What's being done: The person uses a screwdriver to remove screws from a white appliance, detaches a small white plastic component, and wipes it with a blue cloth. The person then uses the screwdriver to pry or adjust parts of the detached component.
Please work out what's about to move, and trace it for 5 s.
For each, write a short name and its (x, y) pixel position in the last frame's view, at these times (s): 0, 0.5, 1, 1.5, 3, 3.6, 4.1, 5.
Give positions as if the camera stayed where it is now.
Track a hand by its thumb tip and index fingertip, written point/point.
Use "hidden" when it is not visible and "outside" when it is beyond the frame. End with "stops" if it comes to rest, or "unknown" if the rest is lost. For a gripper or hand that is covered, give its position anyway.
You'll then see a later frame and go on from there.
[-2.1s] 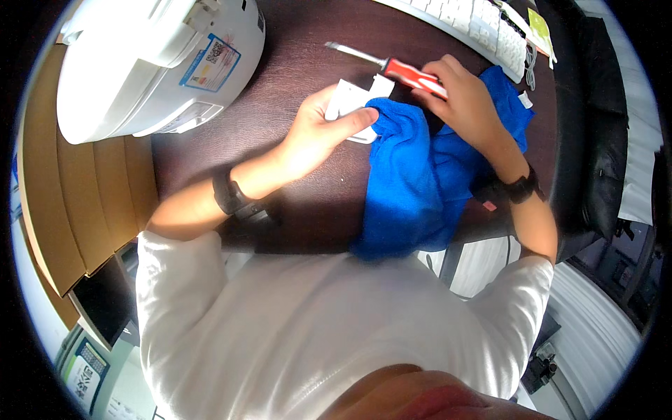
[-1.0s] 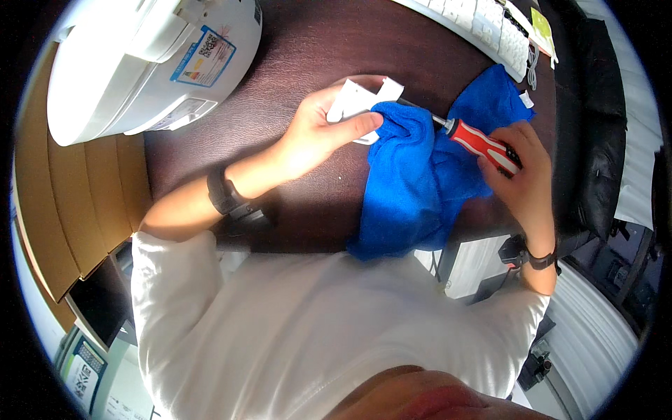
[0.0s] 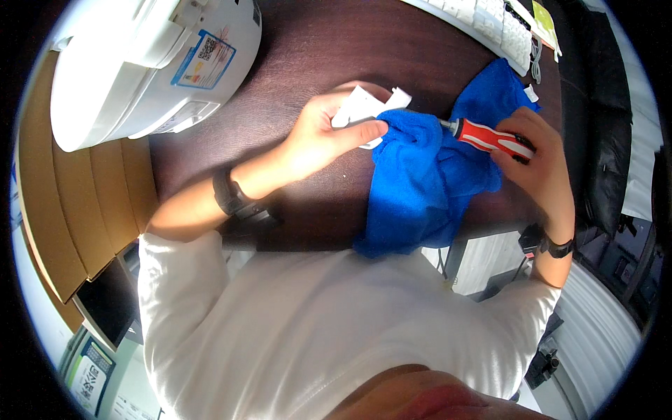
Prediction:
red and white handled screwdriver: (468, 131) (493, 101) (470, 138) (453, 144) (453, 153) (459, 143) (470, 143) (450, 148)
small white plastic component: (366, 111) (364, 107) (362, 101) (364, 102) (367, 105) (353, 95) (355, 96) (358, 99)
left hand: (381, 127)/(390, 111) (377, 125)/(383, 113) (379, 117)/(383, 108) (378, 122)/(379, 107) (382, 122)/(380, 106) (359, 95)/(366, 91) (360, 98)/(368, 92) (373, 110)/(372, 103)
right hand: (494, 152)/(500, 133) (517, 126)/(520, 111) (504, 176)/(514, 151) (478, 177)/(492, 158) (486, 161)/(464, 182) (486, 160)/(463, 158) (487, 167)/(484, 152) (467, 175)/(476, 151)

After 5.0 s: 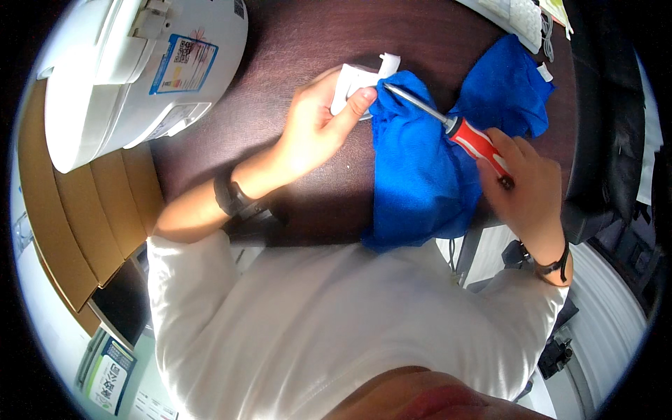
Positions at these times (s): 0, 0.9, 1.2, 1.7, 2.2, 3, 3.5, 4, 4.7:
red and white handled screwdriver: (461, 132) (477, 142) (480, 143) (462, 148) (451, 150) (456, 143) (428, 133) (463, 142) (474, 140)
small white plastic component: (359, 85) (375, 94) (378, 109) (373, 102) (368, 89) (362, 93) (346, 78) (375, 97) (352, 78)
left hand: (375, 95)/(375, 88) (388, 112)/(387, 96) (385, 121)/(388, 106) (381, 118)/(383, 103) (378, 105)/(377, 92) (375, 108)/(374, 93) (360, 82)/(353, 87) (381, 108)/(377, 94) (349, 79)/(357, 75)
right hand: (480, 162)/(489, 136) (502, 173)/(508, 141) (505, 168)/(505, 148) (491, 154)/(477, 176) (466, 184)/(477, 155) (483, 152)/(472, 173) (450, 159)/(444, 147) (488, 176)/(500, 152) (497, 157)/(489, 146)

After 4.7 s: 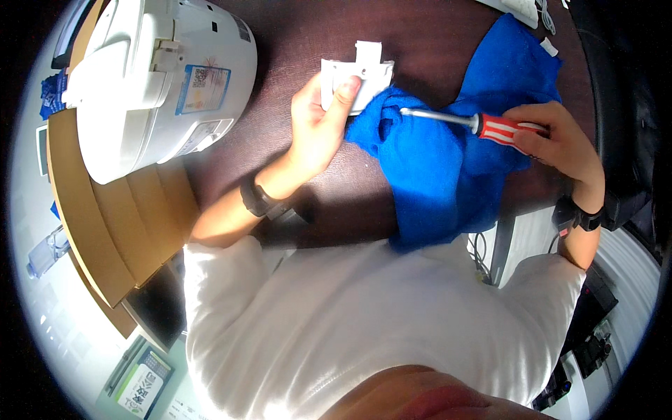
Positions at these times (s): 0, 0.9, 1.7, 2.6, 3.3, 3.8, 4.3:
red and white handled screwdriver: (486, 126) (464, 53) (454, 91) (526, 5) (435, 9) (437, 29) (398, 45)
small white plastic component: (357, 82) (357, 83) (350, 82) (326, 39) (327, 10) (355, 65) (339, 80)
blue cloth: (449, 152) (449, 152) (442, 154) (471, 115) (453, 115) (438, 126) (415, 128)
left hand: (354, 83)/(362, 79) (350, 82)/(360, 75) (343, 81)/(354, 77) (259, 22)/(343, 1) outside (347, 62)/(365, 48) (366, 87)/(373, 75)
right hand: (510, 139)/(503, 131) (487, 75)/(490, 52) (438, 127)/(448, 128) (504, 22)/(500, 4) (426, 65)/(397, 13) (411, 76)/(410, 49) (383, 64)/(371, 40)

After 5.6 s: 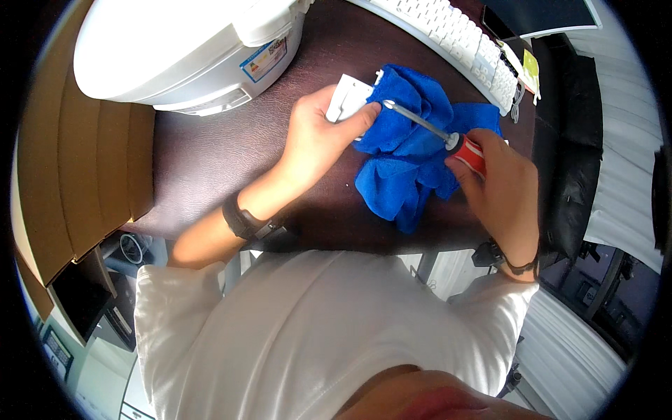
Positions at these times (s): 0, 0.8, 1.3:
red and white handled screwdriver: (460, 146) (431, 140) (426, 140)
small white plastic component: (354, 98) (348, 88) (346, 86)
left hand: (375, 110)/(371, 107) (365, 101)/(356, 94) (365, 97)/(355, 87)
right hand: (447, 165)/(469, 143) (420, 162)/(449, 154) (418, 160)/(440, 148)

